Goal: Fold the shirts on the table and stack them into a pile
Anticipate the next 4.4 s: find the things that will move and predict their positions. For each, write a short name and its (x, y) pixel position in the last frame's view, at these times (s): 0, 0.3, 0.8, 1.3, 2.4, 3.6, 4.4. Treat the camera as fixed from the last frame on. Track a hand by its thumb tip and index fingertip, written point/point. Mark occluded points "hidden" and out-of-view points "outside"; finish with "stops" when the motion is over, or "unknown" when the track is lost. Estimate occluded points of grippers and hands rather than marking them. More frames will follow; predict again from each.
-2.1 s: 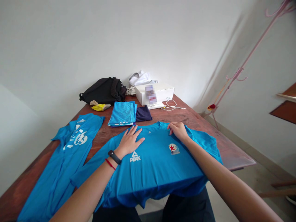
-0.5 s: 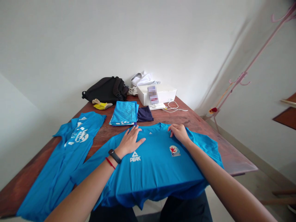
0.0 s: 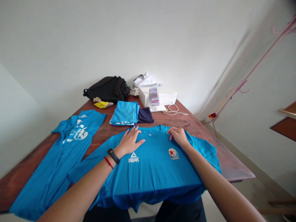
blue PEAK T-shirt with red star badge: (151, 166) (151, 166) (151, 166) (151, 166) (151, 166) (151, 166) (155, 172)
left hand: (144, 140)/(141, 134) (144, 141)/(142, 132) (144, 140)/(142, 133) (144, 140)/(143, 133) (144, 141)/(142, 131) (144, 140)/(142, 131) (113, 154)/(114, 141)

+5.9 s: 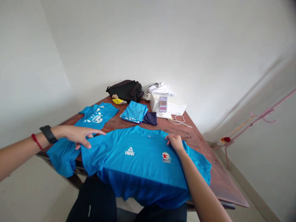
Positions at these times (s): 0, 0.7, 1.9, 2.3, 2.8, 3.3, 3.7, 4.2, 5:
left hand: (94, 145)/(102, 131) (133, 151)/(133, 149) (104, 169)/(108, 152) (107, 165)/(112, 150) (112, 167)/(113, 150) (110, 166)/(114, 151) (109, 160)/(114, 150) (99, 172)/(105, 147) (97, 171)/(100, 167)
right hand: (169, 137)/(167, 142) (169, 137)/(166, 141) (136, 146)/(136, 146) (121, 156)/(124, 146) (127, 152)/(125, 146) (125, 151)/(127, 145) (124, 158)/(126, 147) (129, 142)/(129, 138) (127, 145)/(130, 140)

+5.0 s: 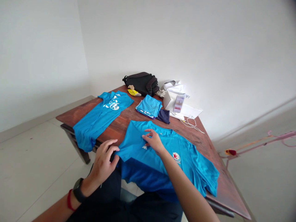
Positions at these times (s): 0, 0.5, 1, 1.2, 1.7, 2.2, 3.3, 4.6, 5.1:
blue PEAK T-shirt with red star badge: (160, 161) (159, 162) (159, 162) (159, 161) (158, 161) (158, 159) (156, 156) (154, 151) (156, 151)
left hand: (115, 153)/(119, 151) (109, 153)/(113, 156) (115, 152)/(113, 151) (117, 152)/(113, 149) (116, 156)/(113, 151) (108, 158)/(103, 154) (135, 123)/(132, 119) (137, 115)/(132, 113) (137, 142)/(145, 133)
right hand: (142, 136)/(144, 132) (141, 138)/(141, 135) (138, 125)/(137, 124) (128, 124)/(129, 121) (130, 120)/(131, 121) (140, 119)/(141, 117) unknown

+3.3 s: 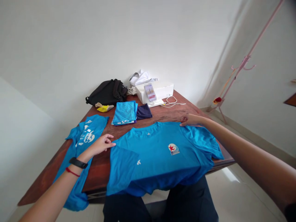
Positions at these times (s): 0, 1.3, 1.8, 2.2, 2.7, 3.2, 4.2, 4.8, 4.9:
left hand: (117, 144)/(114, 139) (116, 133)/(111, 133) (129, 161)/(132, 145) (131, 158)/(134, 144) (167, 120)/(169, 122) (174, 128)/(172, 126) (184, 152)/(185, 148) (176, 130)/(176, 127) (173, 130)/(173, 125)

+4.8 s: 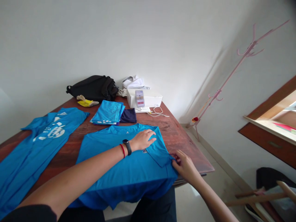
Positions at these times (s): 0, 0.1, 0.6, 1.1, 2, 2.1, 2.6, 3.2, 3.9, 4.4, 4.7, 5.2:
left hand: (156, 140)/(156, 136) (153, 139)/(154, 134) (153, 143)/(153, 136) (153, 143)/(153, 136) (152, 138)/(151, 135) (152, 138)/(152, 135) (153, 140)/(151, 135) (153, 143)/(152, 133) (153, 145)/(153, 133) (153, 140)/(151, 132) (131, 127)/(135, 123) (105, 146)/(109, 138)
right hand: (174, 160)/(172, 160) (175, 160)/(175, 161) (177, 162)/(176, 162) (178, 165)/(171, 162) (149, 141)/(149, 133) (149, 142)/(149, 133) (151, 140)/(150, 132) (153, 138)/(154, 131) (152, 139)/(154, 131) (152, 139)/(154, 131) (150, 138)/(153, 130) (149, 139)/(152, 131)

